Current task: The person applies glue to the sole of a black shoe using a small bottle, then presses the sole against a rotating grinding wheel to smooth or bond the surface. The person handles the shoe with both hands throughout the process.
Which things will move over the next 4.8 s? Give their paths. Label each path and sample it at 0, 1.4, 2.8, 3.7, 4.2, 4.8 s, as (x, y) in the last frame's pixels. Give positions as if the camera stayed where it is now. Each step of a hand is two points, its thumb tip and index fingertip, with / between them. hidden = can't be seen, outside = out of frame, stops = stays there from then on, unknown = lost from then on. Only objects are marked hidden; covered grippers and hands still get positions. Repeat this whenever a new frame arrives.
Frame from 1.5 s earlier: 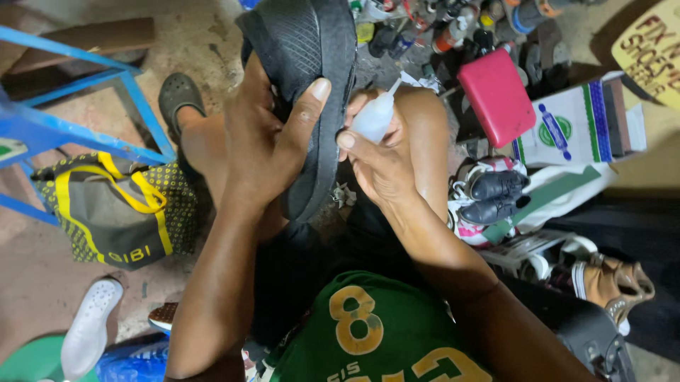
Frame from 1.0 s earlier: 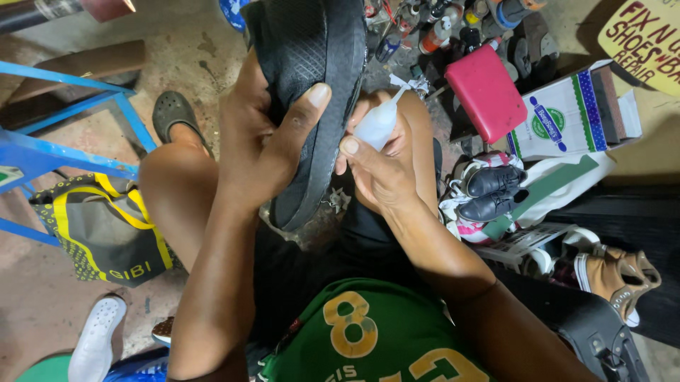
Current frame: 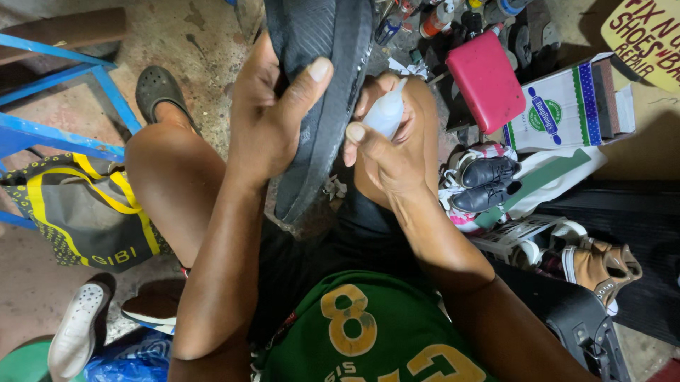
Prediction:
black shoe with yellow-dotted sole: (321, 59) (274, 75) (224, 41) (378, 11) (374, 8) (382, 33)
small translucent glue bottle: (385, 114) (333, 107) (314, 117) (429, 116) (427, 102) (429, 105)
left hand: (319, 67)/(320, 37) (247, 50)/(236, 30) (215, 22)/(209, 12) (376, 8)/outside outside outside
right hand: (353, 127)/(369, 102) (311, 135)/(328, 93) (283, 164)/(293, 103) (385, 137)/(415, 104) (386, 125)/(412, 90) (382, 133)/(417, 90)

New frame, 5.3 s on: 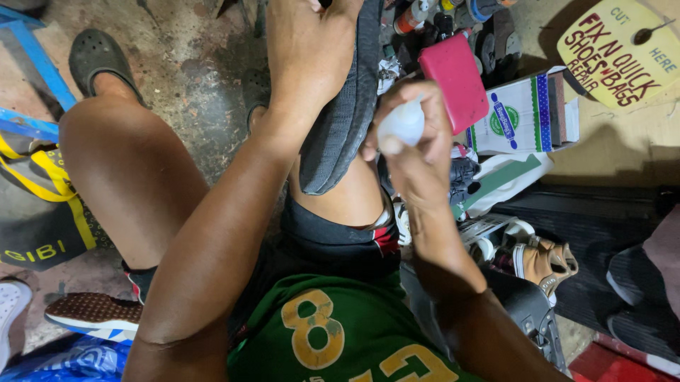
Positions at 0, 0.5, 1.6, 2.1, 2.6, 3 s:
black shoe with yellow-dotted sole: (359, 48) (377, 50) hidden hidden (381, 75) (375, 83)
small translucent glue bottle: (402, 124) (434, 158) (429, 162) (438, 154) (393, 149) (393, 150)
right hand: (385, 141)/(401, 105) (415, 167)/(435, 142) (413, 171)/(429, 142) (431, 161)/(444, 134) (370, 161)/(392, 131) (363, 167)/(387, 123)

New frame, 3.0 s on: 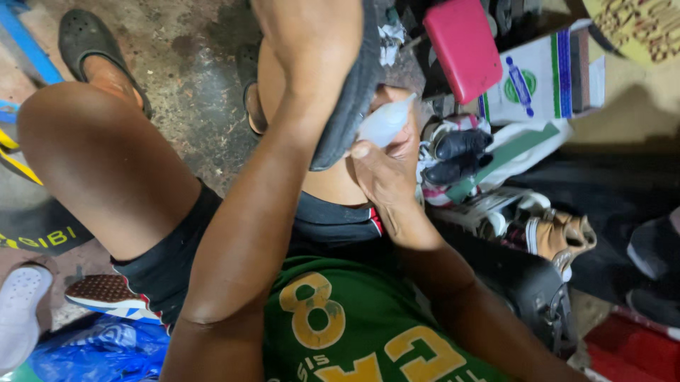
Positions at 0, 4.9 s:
black shoe with yellow-dotted sole: (364, 48) (304, 12)
small translucent glue bottle: (385, 123) (365, 109)
right hand: (352, 144)/(379, 94) (354, 124)/(358, 94)

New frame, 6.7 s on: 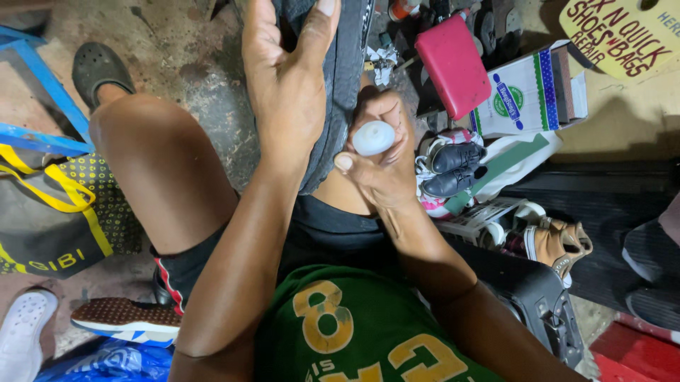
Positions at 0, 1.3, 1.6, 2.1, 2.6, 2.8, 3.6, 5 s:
black shoe with yellow-dotted sole: (342, 45) (342, 47) (336, 49) (331, 56) (330, 57) (330, 59) (335, 73) (331, 91)
small translucent glue bottle: (373, 138) (385, 133) (392, 122) (387, 129) (384, 130) (385, 128) (384, 126) (397, 168)
left hand: (327, 4)/outside (341, 68)/(324, 12) (336, 73)/(320, 21) (331, 86)/(318, 38) (325, 83)/(320, 42) (325, 80)/(321, 39) (327, 68)/(315, 27) (327, 79)/(315, 54)
right hand: (336, 159)/(365, 122) (360, 146)/(380, 118) (369, 140)/(383, 112) (360, 140)/(375, 115) (357, 143)/(375, 114) (357, 141)/(373, 117) (355, 143)/(371, 120) (387, 177)/(400, 153)

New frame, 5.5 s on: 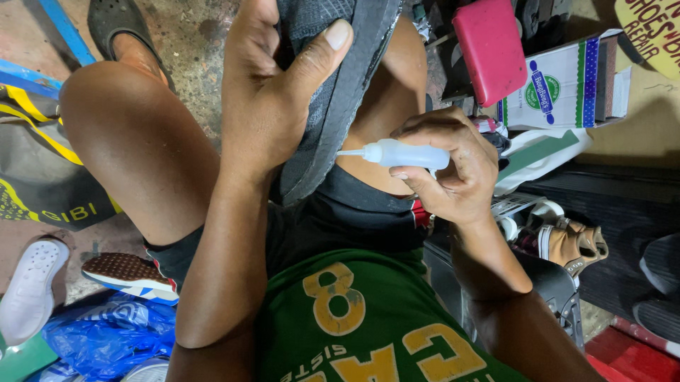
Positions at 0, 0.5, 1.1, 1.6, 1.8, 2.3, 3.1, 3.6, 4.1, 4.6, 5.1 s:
black shoe with yellow-dotted sole: (344, 55) (343, 60) (315, 54) (308, 46) (285, 25) (277, 42) (279, 55) (279, 58) (279, 59) (280, 66) hidden
small translucent glue bottle: (406, 155) (413, 154) (382, 93) (365, 90) (365, 93) (381, 140) (375, 151) (380, 151) (376, 152) (371, 166) (373, 166)
left hand: (341, 38)/(331, 1) (332, 33)/(326, 15) outside (274, 1)/outside outside outside (200, 5)/(225, 7) (197, 12)/(226, 12) (200, 14)/(223, 17) (204, 27)/(224, 37) unknown
right hand: (388, 165)/(411, 137) (404, 159)/(424, 133) (350, 107)/(384, 72) (322, 107)/(356, 78) (355, 111)/(367, 72) (362, 152)/(378, 127) (355, 160)/(368, 137) (359, 162)/(372, 137) (355, 164)/(370, 138) (351, 178)/(365, 151) (351, 179)/(364, 150)

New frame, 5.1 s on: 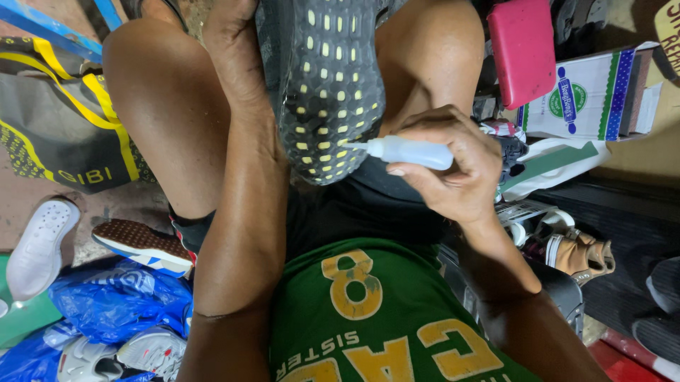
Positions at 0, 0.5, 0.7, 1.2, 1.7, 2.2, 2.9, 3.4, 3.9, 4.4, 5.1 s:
black shoe with yellow-dotted sole: hidden hidden hidden hidden hidden hidden hidden hidden hidden (310, 47) (320, 11)
small translucent glue bottle: (410, 153) (413, 161) (401, 162) (409, 165) (392, 163) (403, 169) (403, 168) (408, 177) (419, 173) (398, 158) (419, 129)
right hand: (384, 164)/(402, 134) (390, 168)/(409, 146) (380, 170)/(397, 149) (386, 172)/(403, 149) (371, 173)/(388, 145) (378, 177)/(396, 152) (384, 177)/(400, 155) (388, 183)/(404, 161) (402, 182)/(417, 160) (368, 187)/(393, 104) (419, 174)/(412, 85)

